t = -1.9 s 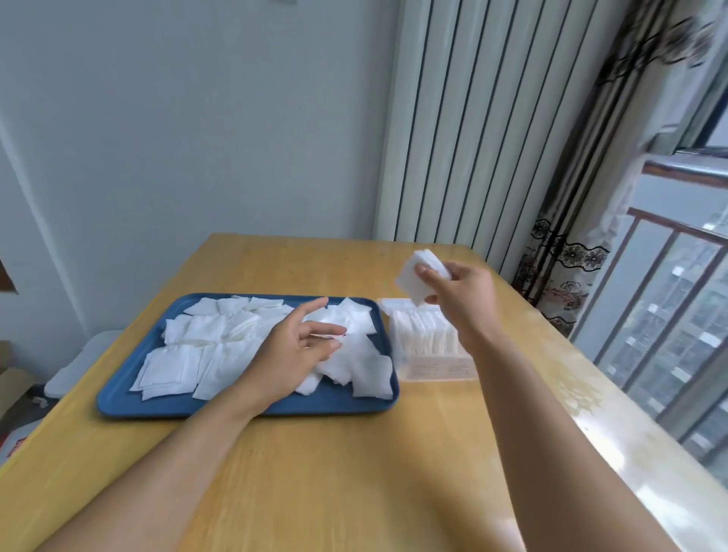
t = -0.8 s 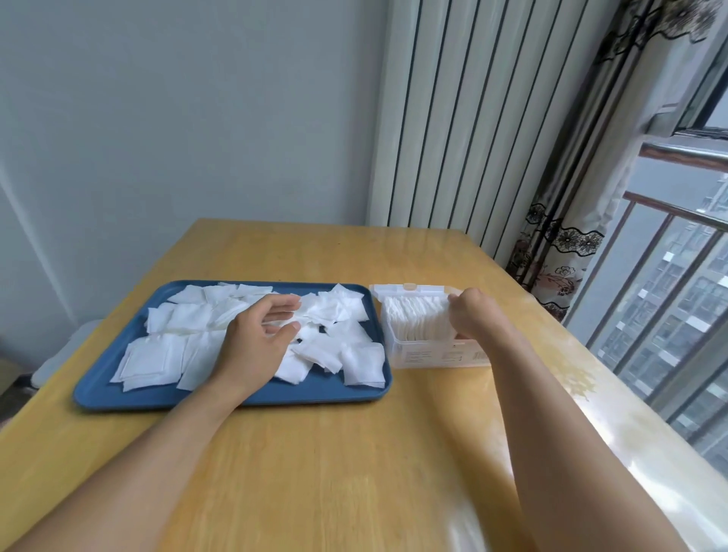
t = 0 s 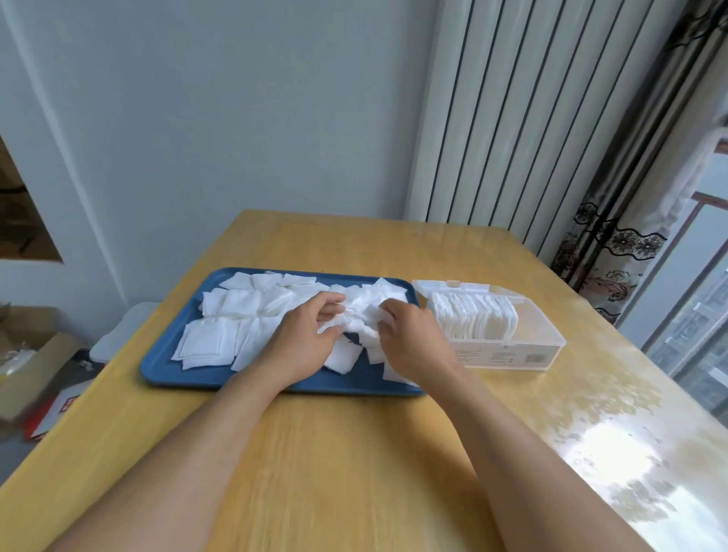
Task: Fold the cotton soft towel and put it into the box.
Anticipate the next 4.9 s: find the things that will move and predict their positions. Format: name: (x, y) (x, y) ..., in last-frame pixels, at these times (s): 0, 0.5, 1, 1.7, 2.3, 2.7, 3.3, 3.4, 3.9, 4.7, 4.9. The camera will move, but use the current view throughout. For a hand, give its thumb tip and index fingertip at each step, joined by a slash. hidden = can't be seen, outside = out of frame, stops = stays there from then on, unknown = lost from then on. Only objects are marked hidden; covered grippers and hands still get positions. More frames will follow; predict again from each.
white cotton pad stack: (362, 312) (354, 304) (364, 314) (364, 313) (332, 312) (341, 314) (338, 306) (338, 306) (355, 308) (363, 321) (364, 323)
white cotton pad: (396, 371) (396, 371) (396, 371) (396, 371) (370, 369) (367, 337) (361, 315) (364, 312) (365, 313) hidden hidden
left hand: (341, 327)/(345, 301) (340, 299)/(339, 301) (349, 303)/(349, 308) (344, 295)/(349, 299) (329, 301)/(326, 299) (339, 303)/(345, 307) (341, 299)/(345, 296) (338, 298)/(342, 294) (344, 300)/(352, 293) (345, 299)/(370, 307) (362, 310)/(379, 309)
right hand: (389, 326)/(384, 331) (355, 312)/(354, 311) (377, 293)/(374, 300) (370, 298)/(376, 300) (361, 375)/(396, 361) (356, 339)/(373, 330) (367, 311)/(380, 318) (372, 307)/(382, 315) (367, 307)/(377, 300) (368, 309)/(379, 308) (364, 310)/(376, 307)

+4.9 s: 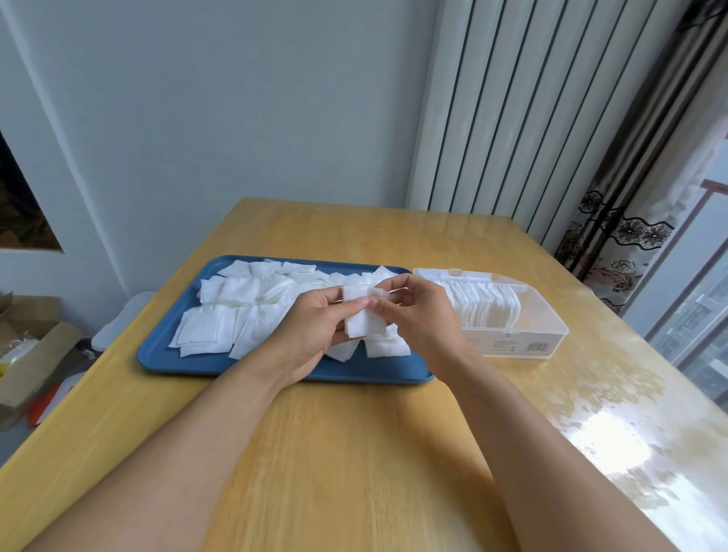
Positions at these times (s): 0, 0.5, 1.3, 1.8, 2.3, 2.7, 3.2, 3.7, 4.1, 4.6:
white cotton pad stack: (364, 311) (328, 297) (316, 286) (354, 302) (355, 303) (324, 292) (329, 296) (360, 312) (322, 291) (324, 296)
white cotton pad: (387, 345) (375, 332) (370, 328) (360, 304) hidden hidden hidden hidden hidden hidden
white cotton pad: hidden hidden hidden (363, 343) (363, 343) (362, 339) (352, 317) (362, 313) hidden hidden
left hand: (363, 297)/(379, 296) (323, 290)/(335, 291) (304, 281)/(314, 291) (337, 301)/(360, 293) (349, 290)/(363, 293) (316, 282)/(325, 283) (328, 286)/(335, 300) (367, 306)/(372, 300) (321, 285)/(331, 286) (321, 289)/(329, 288)
right hand: (365, 297)/(377, 295) (376, 341)/(374, 314) (382, 327)/(381, 295) (364, 295)/(372, 293) (364, 294)/(378, 285) (372, 340)/(361, 315) (365, 297)/(352, 294) (371, 288)/(371, 287) (357, 333)/(364, 331) (346, 337)/(358, 336)

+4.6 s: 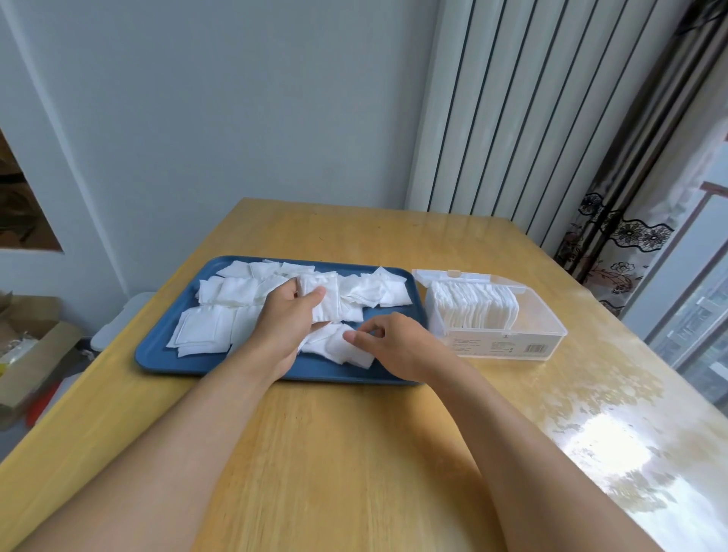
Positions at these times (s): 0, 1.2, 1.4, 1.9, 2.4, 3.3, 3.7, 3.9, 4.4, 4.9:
white cotton pad stack: (322, 297) (364, 321) (364, 319) (369, 330) (392, 304) (504, 306) (501, 312) (501, 311) hidden hidden
white cotton pad: (351, 347) (368, 321) hidden hidden hidden hidden hidden hidden hidden hidden
white cotton pad stack: hidden hidden hidden hidden hidden (365, 288) (365, 288) (365, 288) (365, 288) (339, 288)
left hand: (320, 290)/(328, 289) (342, 336)/(374, 320) (364, 332)/(374, 312) (369, 343)/(370, 298) (392, 313)/(366, 257) (485, 320)/(462, 268) (480, 319)/(459, 266) (487, 316)/(460, 261) (333, 287)/(337, 265) (331, 301)/(325, 262)
right hand: (344, 338)/(357, 337) (366, 309)/(369, 290) (375, 302)/(368, 293) (368, 306)/(374, 291) (386, 288)/(396, 300) (531, 293)/(521, 293) (487, 284)/(503, 301) (492, 282)/(506, 302) (400, 283)/(383, 260) (370, 296)/(363, 304)

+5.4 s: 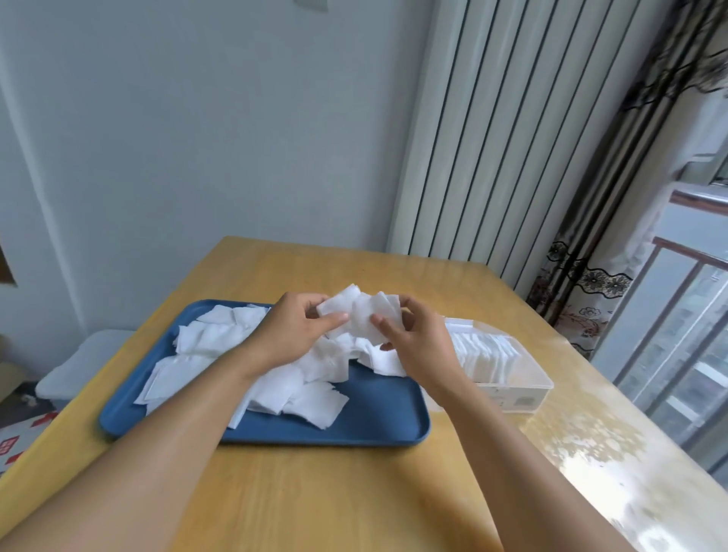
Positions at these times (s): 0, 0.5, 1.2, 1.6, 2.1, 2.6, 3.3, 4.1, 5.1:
white cotton pad stack: (362, 313) (375, 331) (370, 321) (374, 339) (375, 338) (383, 322) (378, 330) (382, 325) (381, 337)
left hand: (347, 315)/(346, 319) (364, 331)/(383, 336) (347, 314)/(356, 314) (360, 333)/(374, 330) (359, 347)/(381, 334) (354, 344)/(365, 318) (377, 331)/(382, 320) (358, 322)/(374, 316) (372, 349)/(381, 325)
right hand: (374, 314)/(377, 312) (382, 328)/(406, 329) (403, 324)/(404, 315) (394, 335)/(399, 319) (391, 335)/(402, 332) (420, 310)/(425, 305) (393, 321)/(398, 312) (401, 327)/(414, 308) (395, 320)/(394, 331)

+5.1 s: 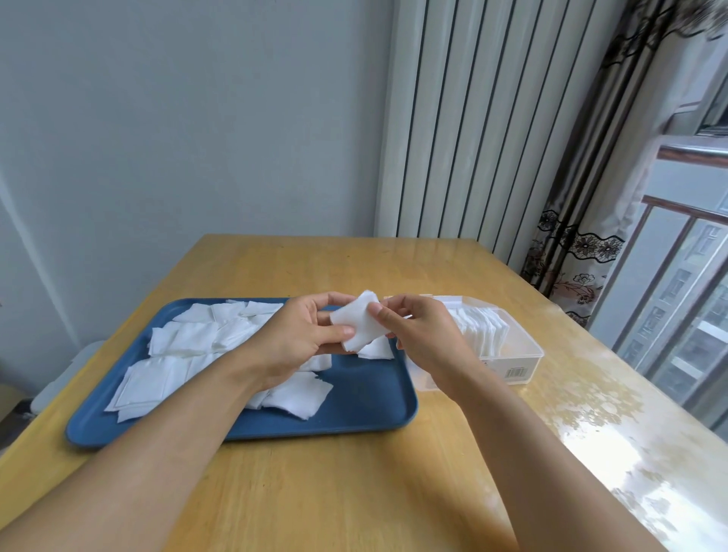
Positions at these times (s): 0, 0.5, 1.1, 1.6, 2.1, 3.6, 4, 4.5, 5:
white cotton pad stack: (361, 321) (414, 275) (536, 293) (506, 324) (480, 333) hidden hidden hidden hidden
white cotton pad stack: hidden hidden hidden hidden hidden (362, 310) (353, 319) (346, 298) (351, 309)
left hand: (351, 333)/(359, 308) (358, 333)/(357, 315) (513, 340)/(513, 321) (471, 348)/(479, 329) (475, 349)/(480, 304) (299, 301)/(309, 285) (345, 311)/(338, 301) (325, 296)/(329, 291) (339, 301)/(351, 305)
right hand: (372, 301)/(373, 313) (421, 270)/(424, 273) (536, 295)/(531, 299) (516, 322)/(515, 314) (494, 323)/(498, 333) (386, 318)/(371, 315) (345, 327)/(357, 309) (366, 312)/(370, 304) (378, 313)/(369, 311)

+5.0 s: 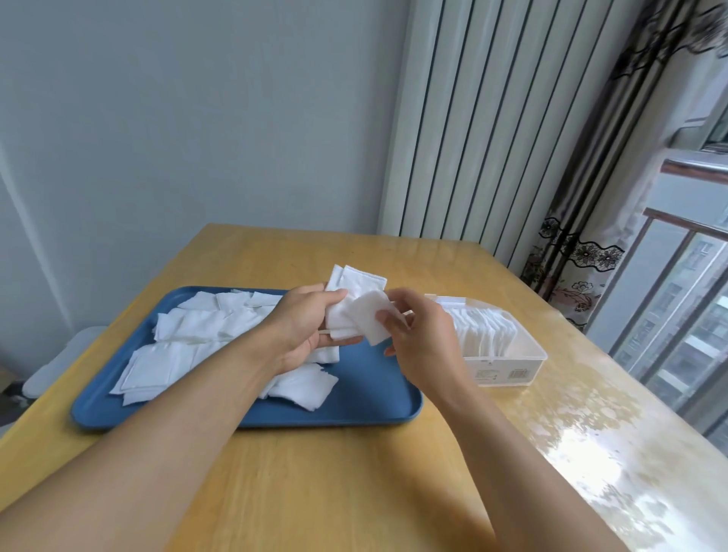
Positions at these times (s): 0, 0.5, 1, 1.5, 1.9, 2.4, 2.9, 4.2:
white cotton pad stack: (358, 304) (367, 324) (362, 328) (365, 323) (368, 319) (367, 318) (372, 320) (385, 297)
left hand: (346, 295)/(358, 300) (357, 308)/(377, 317) (359, 312)/(371, 323) (351, 315)/(369, 323) (354, 316)/(367, 314) (355, 312)/(367, 304) (372, 308)/(382, 311) (357, 298)/(377, 304)
right hand: (386, 309)/(377, 307) (376, 316)/(377, 304) (369, 327)/(376, 322) (383, 313)/(388, 310) (400, 306)/(391, 301) (378, 325)/(381, 305) (375, 318)/(392, 302) (405, 289)/(404, 292)

